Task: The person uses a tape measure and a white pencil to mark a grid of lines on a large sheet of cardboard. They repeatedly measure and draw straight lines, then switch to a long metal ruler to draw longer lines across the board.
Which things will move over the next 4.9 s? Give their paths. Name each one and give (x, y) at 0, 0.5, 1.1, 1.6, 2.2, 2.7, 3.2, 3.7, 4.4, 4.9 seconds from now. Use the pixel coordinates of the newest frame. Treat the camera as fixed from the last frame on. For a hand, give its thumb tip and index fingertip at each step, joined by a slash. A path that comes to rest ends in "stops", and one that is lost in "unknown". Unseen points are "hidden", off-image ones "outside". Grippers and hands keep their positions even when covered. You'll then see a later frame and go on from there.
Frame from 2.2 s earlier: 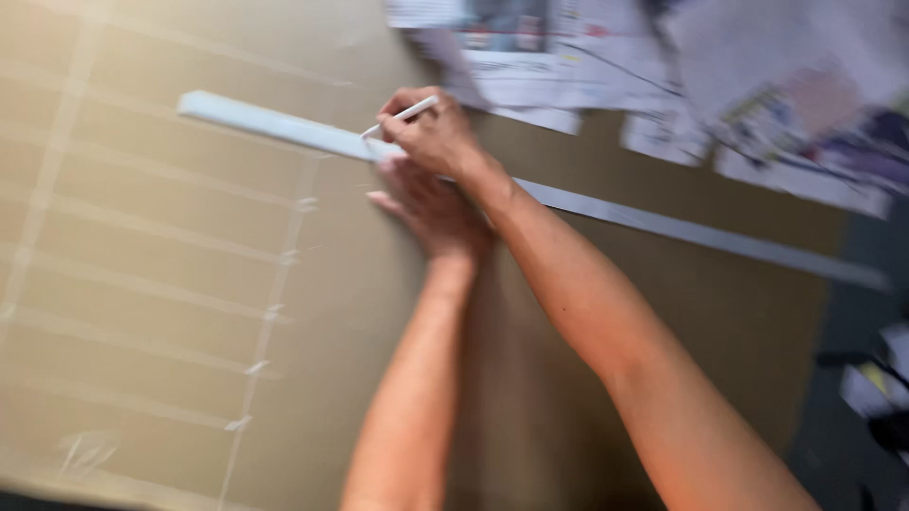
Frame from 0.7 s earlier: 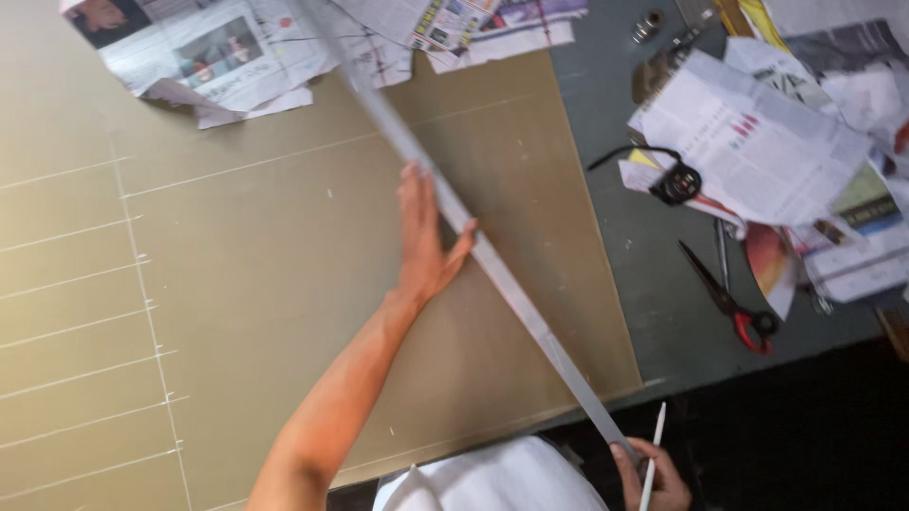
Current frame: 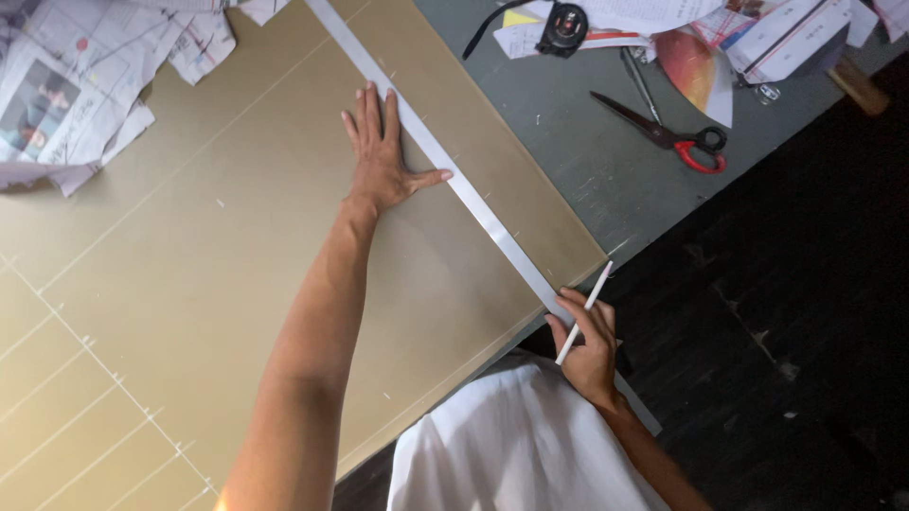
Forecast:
long metal ruler: (466, 196) (444, 163) (442, 160) (454, 178) (450, 165) (443, 160) (457, 178) (461, 177) (456, 176) (444, 165)
white pencil: (584, 312) (576, 296) (573, 296) (572, 300) (569, 293) (567, 291) (570, 293) (573, 292) (520, 201) outside
left hand: (451, 182)/(386, 90) (444, 166)/(372, 72) (446, 168)/(371, 70) (445, 171)/(374, 77) (445, 163)/(369, 68) (443, 164)/(365, 67) (450, 181)/(370, 83) (452, 180)/(371, 78) (449, 175)/(365, 75) (443, 174)/(362, 72)
right hand: (550, 315)/(561, 294) (547, 301)/(550, 283) (547, 298)/(548, 281) (547, 304)/(548, 290) (544, 293)/(544, 277) (542, 295)/(540, 277) (546, 295)/(543, 280) (547, 295)/(545, 279) (511, 196)/(502, 183) outside

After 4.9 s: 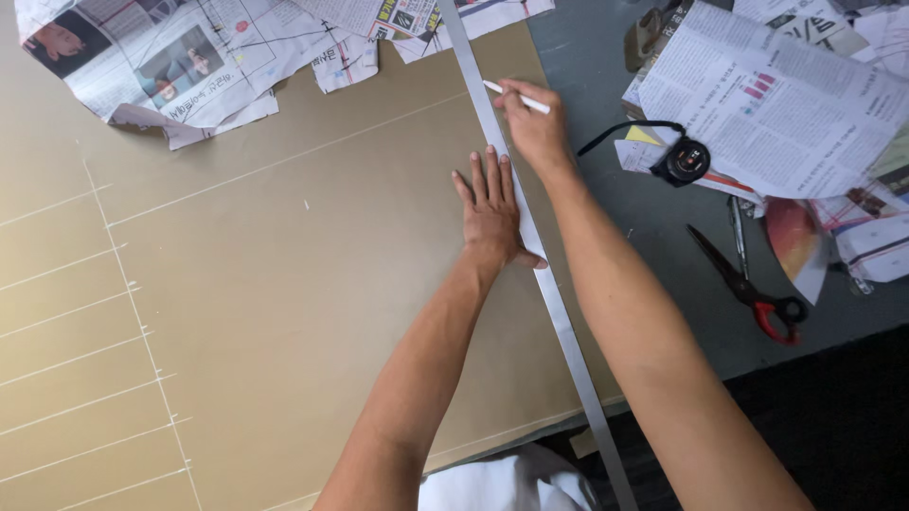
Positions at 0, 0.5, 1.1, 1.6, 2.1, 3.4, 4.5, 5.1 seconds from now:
long metal ruler: (541, 267) (555, 281) (409, 324) (333, 333) (330, 327) (327, 322) (336, 326) (328, 320)
white pencil: (517, 97) outside outside outside outside (393, 508) (372, 460) (301, 181)
left hand: (537, 274)/(498, 160) (545, 282)/(508, 167) (409, 313)/(357, 223) (329, 329)/(295, 239) (334, 327)/(295, 237) (329, 331)/(293, 233) (333, 332)/(295, 234) (329, 339)/(302, 235)
right hand: (505, 94)/(498, 88) (671, 494)/(661, 479) (507, 499)/outside (400, 506)/outside (384, 483)/(389, 480) (376, 474)/(381, 475) (365, 458)/(370, 427) (288, 173)/(293, 160)

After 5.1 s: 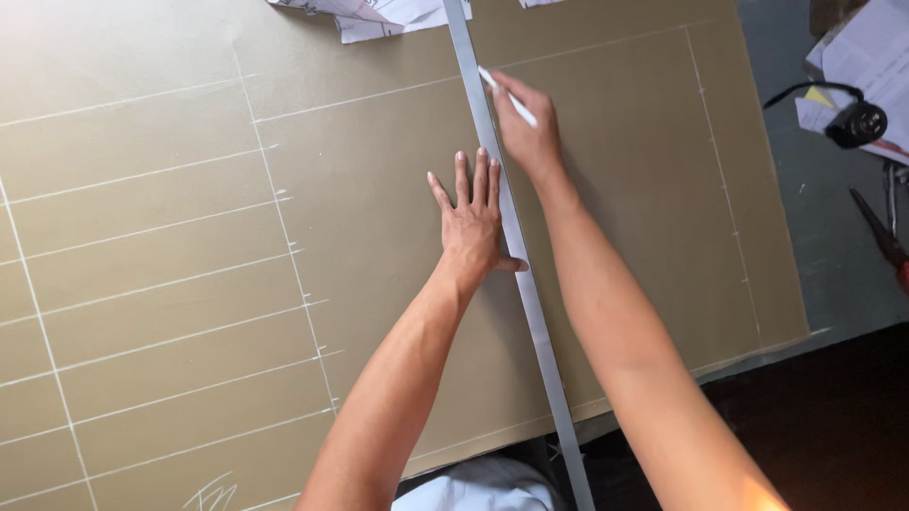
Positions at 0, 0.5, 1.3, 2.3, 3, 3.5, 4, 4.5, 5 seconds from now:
long metal ruler: (518, 255) (541, 270) (433, 264) (455, 151) (461, 148) (429, 158) (454, 152) (461, 148) (447, 155)
white pencil: (507, 97) outside (827, 241) (804, 41) (815, 41) (787, 59) (817, 47) (809, 42) (796, 51)
left hand: (516, 277)/(489, 162) (536, 273)/(511, 155) (365, 257)/(306, 233) (339, 219)/(305, 217) (360, 187)/(307, 192) (356, 185)/(292, 191) (368, 189)/(310, 197) (424, 169)/(305, 201) (422, 167)/(296, 202)
right hand: (500, 84)/(496, 71) (622, 493)/(616, 470) (798, 241)/(801, 247) (773, 63)/(777, 39) (778, 69)/(789, 51) (755, 83)/(760, 77) (778, 64)/(782, 53) (773, 60)/(772, 47) (765, 66)/(762, 56)

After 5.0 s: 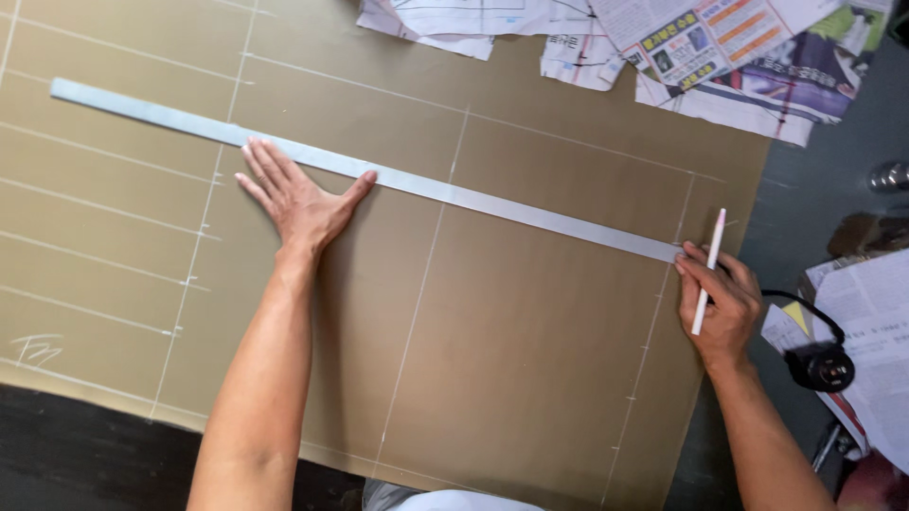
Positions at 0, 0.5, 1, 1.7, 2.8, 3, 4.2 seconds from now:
long metal ruler: (395, 179) (389, 179) (405, 173) (403, 173) (415, 183) (382, 165) (361, 170)
white pencil: (709, 271) (716, 276) (725, 274) (715, 270) (745, 262) (654, 193) (383, 140)
left hand: (375, 176)/(258, 140) (378, 180)/(265, 140) (381, 175)/(268, 136) (382, 173)/(270, 132) (444, 197)/(330, 157) (442, 194)/(328, 152) (440, 203)/(326, 162)
right hand: (684, 268)/(683, 259) (690, 271)/(691, 262) (693, 267)/(695, 255) (687, 265)/(690, 255) (724, 254)/(723, 230) (654, 188)/(634, 167) (375, 144)/(376, 139)

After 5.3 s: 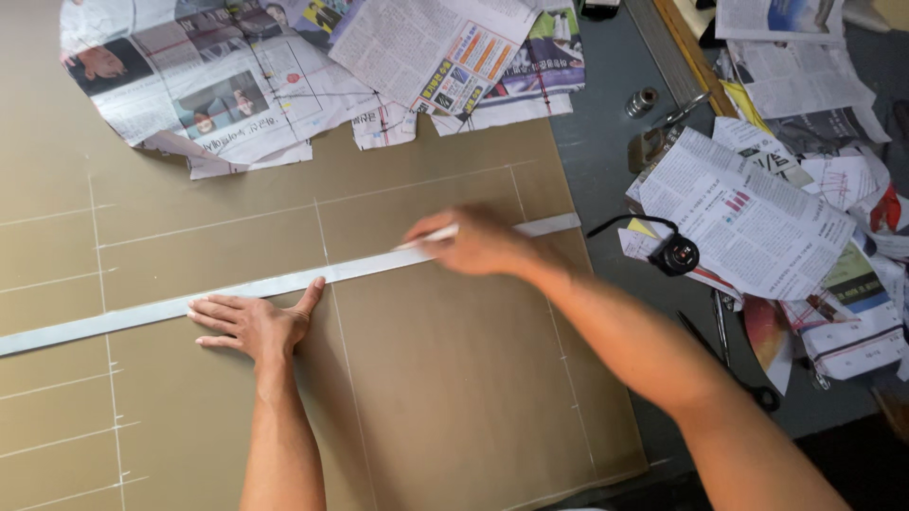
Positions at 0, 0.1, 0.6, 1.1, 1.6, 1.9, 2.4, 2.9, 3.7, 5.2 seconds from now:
long metal ruler: (295, 281) (292, 284) (292, 306) (300, 350) (293, 330) (289, 330) (289, 335) (282, 330) (275, 328) (288, 333)
white pencil: (428, 238) (408, 247) (560, 239) (575, 269) (570, 265) (568, 264) (572, 260) (571, 265) (572, 263) (570, 253)
left hand: (325, 287)/(204, 301) (323, 289)/(202, 304) (285, 320)/(205, 329) (241, 367)/(157, 383) (210, 352)/(154, 360) (215, 352)/(162, 355) (215, 354)/(151, 365) (215, 344)/(147, 355) (210, 343)/(138, 353) (287, 338)/(156, 361)
right hand: (424, 245)/(416, 241) (405, 266)/(391, 254) (535, 268)/(536, 242) (546, 286)/(548, 266) (546, 277)/(541, 264) (543, 279)/(542, 267) (539, 278)/(544, 260) (546, 282)/(550, 275) (542, 280)/(543, 270) (552, 257)/(546, 236)

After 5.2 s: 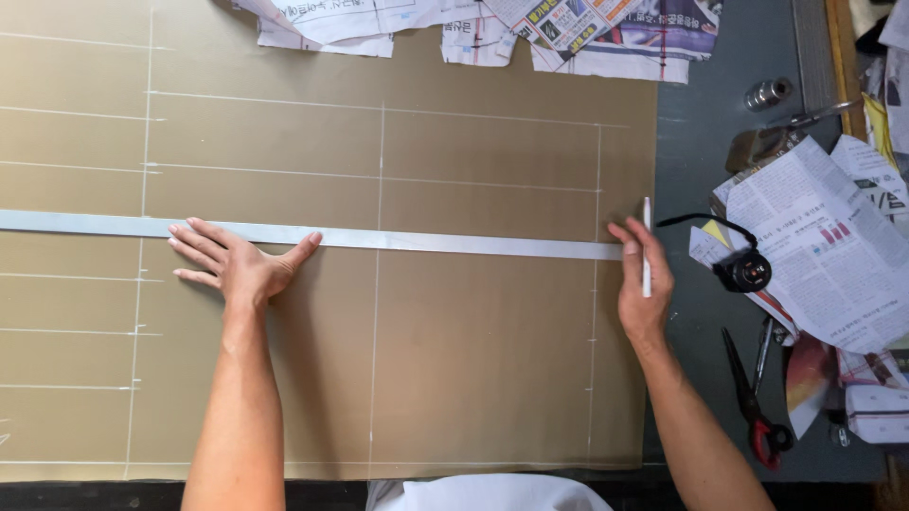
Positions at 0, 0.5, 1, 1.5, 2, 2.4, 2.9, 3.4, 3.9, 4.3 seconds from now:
long metal ruler: (327, 237) (307, 234) (275, 229) (322, 253) (327, 233) (324, 237) (332, 257) (329, 305) (325, 273) (322, 268)
white pencil: (646, 247) (395, 219) (225, 190) (169, 219) (597, 233) (608, 228) (649, 272) (666, 319) (650, 304) (646, 303)
left hand: (322, 241)/(187, 222) (322, 238)/(177, 222) (328, 236)/(187, 223) (321, 249)/(191, 220) (316, 237)/(180, 218) (312, 246)/(177, 229) (310, 250)/(174, 237) (307, 300)/(186, 288) (310, 266)/(184, 251) (311, 260)/(186, 242)
right hand: (625, 245)/(626, 221) (393, 218)/(385, 216) (210, 188)/(213, 194) (165, 208)/(168, 209) (586, 240)/(580, 236) (596, 239)/(608, 234) (616, 288)/(624, 261) (623, 331)/(638, 315) (616, 313)/(620, 304) (615, 311)/(618, 302)

